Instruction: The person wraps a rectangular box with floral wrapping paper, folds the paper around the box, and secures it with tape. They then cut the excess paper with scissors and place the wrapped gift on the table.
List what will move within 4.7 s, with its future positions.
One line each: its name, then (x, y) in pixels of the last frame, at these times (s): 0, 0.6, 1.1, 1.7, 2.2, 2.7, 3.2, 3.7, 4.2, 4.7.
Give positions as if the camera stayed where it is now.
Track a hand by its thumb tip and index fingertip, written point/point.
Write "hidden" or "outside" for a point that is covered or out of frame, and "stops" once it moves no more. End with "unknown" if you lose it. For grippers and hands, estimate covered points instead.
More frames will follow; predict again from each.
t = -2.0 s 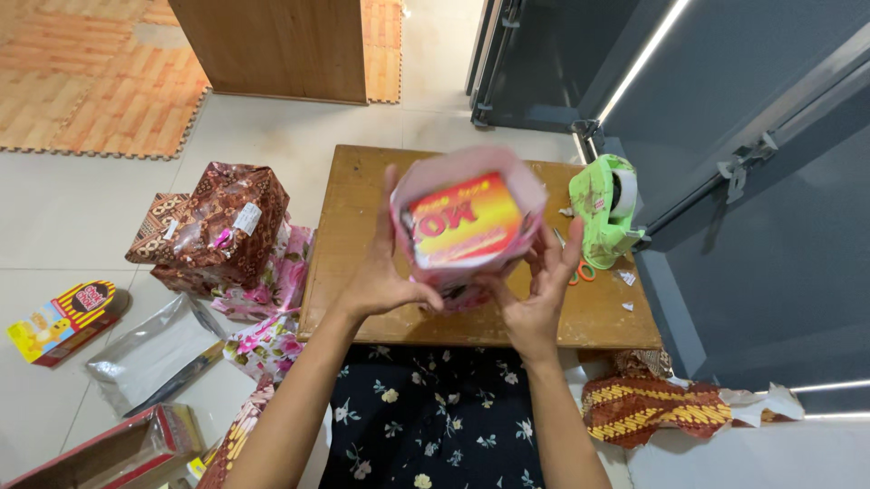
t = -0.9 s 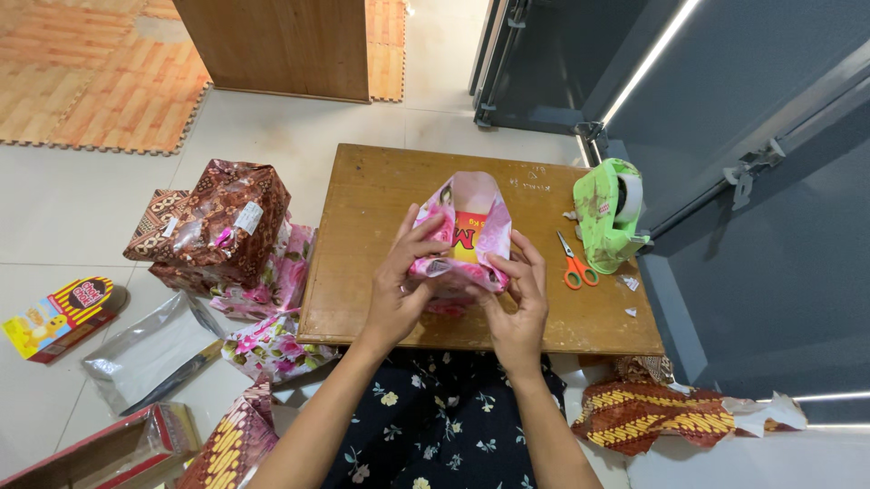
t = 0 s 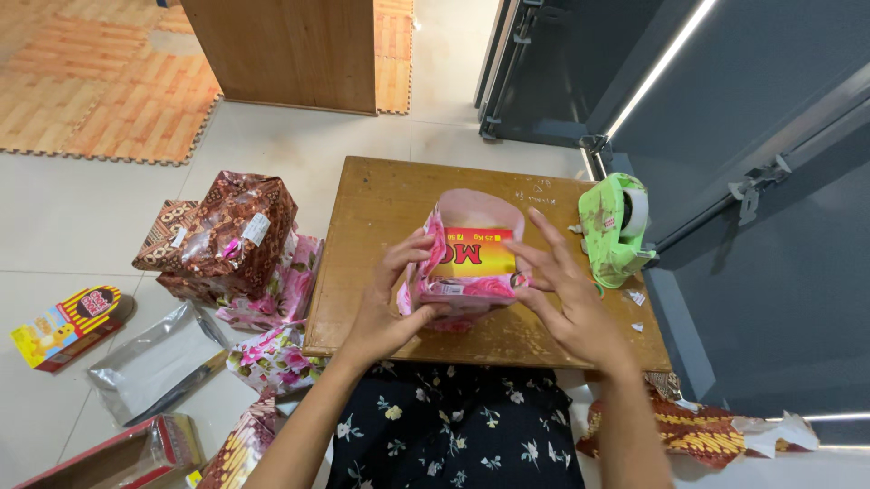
box wrapped in pink floral paper: (466, 261) (470, 253) (491, 265) (495, 268) (490, 271) (466, 263) (428, 263) (482, 275) (491, 288) (495, 291)
left hand: (445, 310)/(426, 254) (458, 295)/(435, 220) (476, 312)/(458, 275) (472, 284)/(465, 302) (474, 284)/(479, 217) (479, 279)/(418, 215) (416, 254)/(398, 177) (461, 304)/(453, 238) (465, 283)/(472, 290) (461, 284)/(458, 261)
right hand: (512, 295)/(511, 242) (517, 271)/(526, 221) (521, 306)/(531, 281) (535, 285)/(531, 294) (526, 282)/(550, 234) (489, 226)/(501, 233) (471, 282)/(460, 253) (534, 303)/(504, 265) (521, 293)/(521, 279) (525, 288)/(550, 270)

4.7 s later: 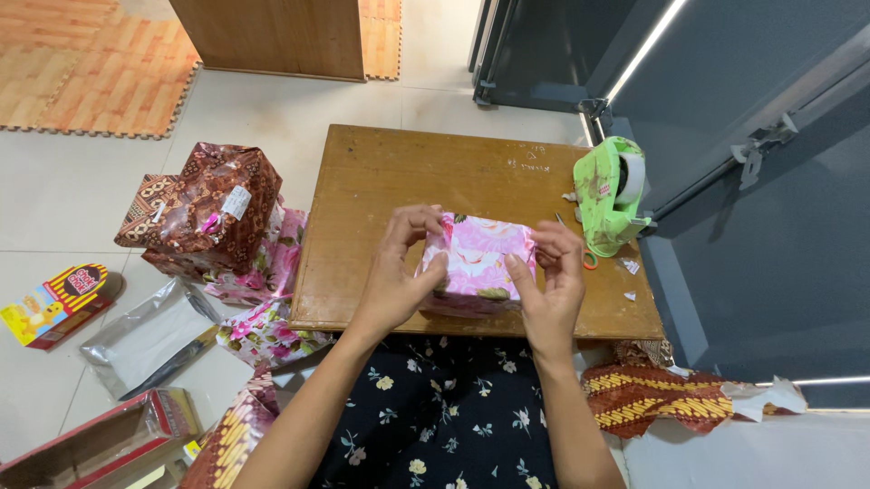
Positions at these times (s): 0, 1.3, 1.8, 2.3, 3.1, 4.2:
box wrapped in pink floral paper: (478, 262) (473, 246) (471, 251) (472, 249) (468, 263) (482, 238)
left hand: (443, 256)/(439, 232) (448, 234)/(443, 211) (447, 236)/(441, 211) (450, 235)/(440, 207) (451, 248)/(422, 199) (444, 288)/(410, 233)
right hand: (510, 259)/(535, 239) (634, 208)/(627, 213) (624, 236)/(625, 237) (632, 234)/(638, 239) (594, 214)/(597, 210) (526, 180)/(518, 179)

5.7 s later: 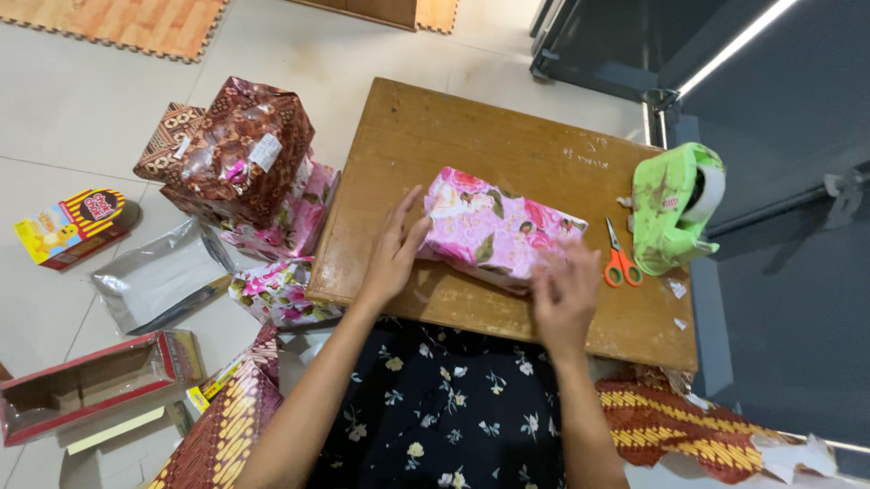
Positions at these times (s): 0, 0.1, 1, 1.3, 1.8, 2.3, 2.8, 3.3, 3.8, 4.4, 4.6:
white rose-print wrapping paper: (281, 292) (281, 292) (281, 292) (281, 292) (281, 292) (281, 292) (281, 292) (281, 292) (305, 275) (284, 309) (280, 306)
brown and yellow striped batik paper: (228, 421) (228, 421) (228, 421) (228, 421) (228, 421) (228, 421) (228, 421) (246, 429) (240, 443) stops
left hand: (429, 223)/(418, 188) (444, 241)/(428, 193) (424, 262)/(420, 260) (444, 222)/(436, 188) (495, 208)/(485, 168) (382, 267)/(380, 243) (304, 310)/(304, 295) (232, 362)/(222, 348) (300, 293)/(290, 239) (267, 332)/(255, 295) (264, 333)/(264, 294)
right hand: (532, 269)/(539, 254) (566, 262)/(585, 239) (562, 286)/(564, 286) (597, 259)/(604, 243) (513, 208)/(530, 175) (524, 232)/(514, 215) (314, 255)/(310, 248) (316, 255)/(314, 250) (299, 292)/(310, 259) (317, 297)/(316, 234) (337, 317)/(360, 243)

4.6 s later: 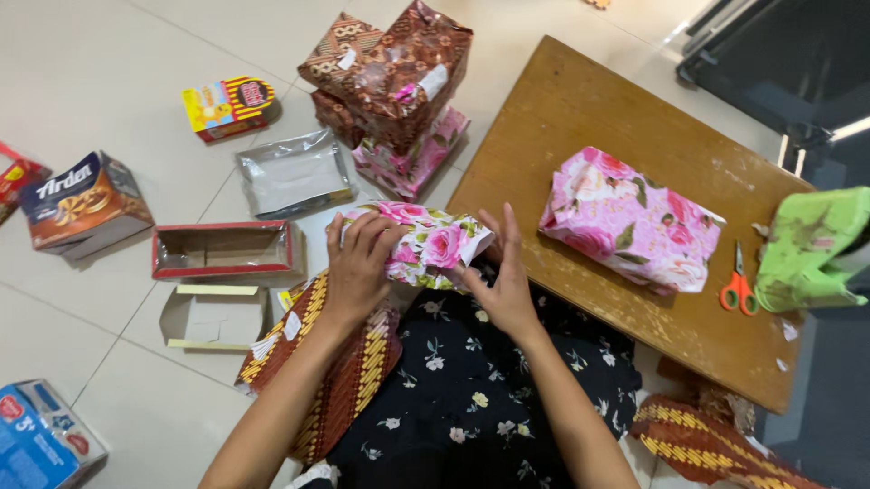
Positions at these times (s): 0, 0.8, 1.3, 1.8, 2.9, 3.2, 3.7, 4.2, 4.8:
white rose-print wrapping paper: (421, 244) (515, 323) (607, 332) (479, 264) (511, 155) (513, 152) (511, 172) (528, 226) (537, 273)
orange-handled scissors: (738, 285) (738, 285) (738, 285) (738, 285) (724, 310) stops
left hand: (382, 265)/(400, 229) (462, 313)/(506, 281) (561, 346)/(512, 250) (420, 243)/(400, 233) (510, 202)/(521, 126) (510, 185)/(520, 129) (471, 234)/(521, 136) (468, 197)/(506, 159) (489, 298)/(516, 203)
right hand: (458, 272)/(509, 207) (567, 334)/(559, 307) (631, 404)/(628, 395) (699, 328)/(698, 325) (717, 314)/(735, 313) (540, 224)/(541, 205) (558, 202)/(550, 187) (589, 251)/(580, 235) (520, 302)/(555, 259)

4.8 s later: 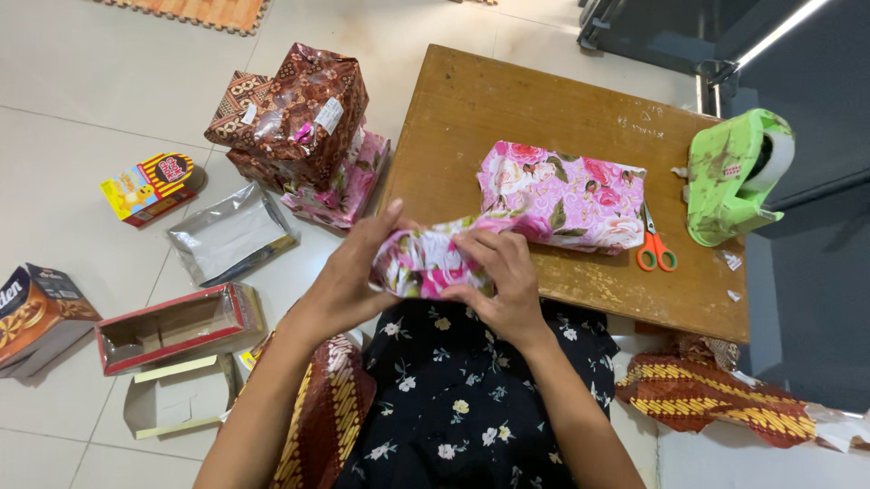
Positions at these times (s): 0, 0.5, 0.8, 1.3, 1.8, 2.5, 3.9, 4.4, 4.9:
white rose-print wrapping paper: (435, 261) (419, 274) (396, 243) (416, 257) (413, 224) (423, 227) (430, 221) (442, 237) (447, 233)
orange-handled scissors: (654, 246) (654, 246) (654, 246) (654, 247) (490, 329) (422, 331) (452, 344) (439, 338) (443, 342)
left hand: (414, 296)/(399, 201) (361, 286)/(341, 217) (324, 228)/(317, 197) (325, 226)/(341, 195) (354, 216)/(335, 197) (387, 236)/(364, 228) (394, 237)/(366, 231) (404, 257)/(379, 251) (388, 275)/(380, 252)
right hand: (444, 291)/(461, 242) (511, 280)/(524, 252) (637, 244)/(642, 235) (654, 265)/(670, 258) (488, 339)/(478, 303) (423, 360)/(413, 338) (451, 372)/(442, 343) (437, 368)/(427, 334) (438, 371)/(425, 337)

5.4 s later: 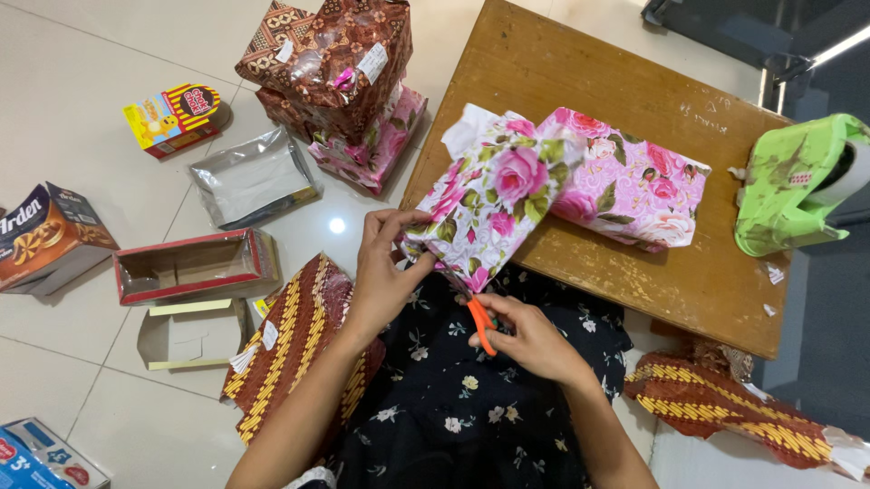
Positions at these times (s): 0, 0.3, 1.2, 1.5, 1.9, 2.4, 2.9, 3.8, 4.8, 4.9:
white rose-print wrapping paper: (495, 197) (502, 217) (437, 209) (463, 201) (473, 186) (471, 187) (470, 190) (461, 183) (414, 168) (420, 163)
orange-handled scissors: (477, 316) (479, 323) (515, 300) (486, 298) (499, 271) (493, 266) (503, 260) (508, 258) (540, 227) (526, 242)
left hand: (431, 256)/(428, 218) (418, 268)/(434, 224) (304, 171)/(302, 157) (374, 176)/(368, 158) (428, 191)/(411, 157) (436, 179)/(434, 173) (430, 175)/(409, 145) (413, 192)/(383, 147) (364, 180)/(335, 152) (365, 167)/(330, 141)
right hand: (472, 343)/(465, 306) (494, 344)/(473, 307) (501, 274)/(521, 272) (494, 274)/(493, 268) (500, 265)/(502, 254) (494, 259)/(496, 248) (494, 261)/(500, 234) (518, 258)/(515, 227) (501, 220)/(531, 210) (487, 234)/(514, 225)

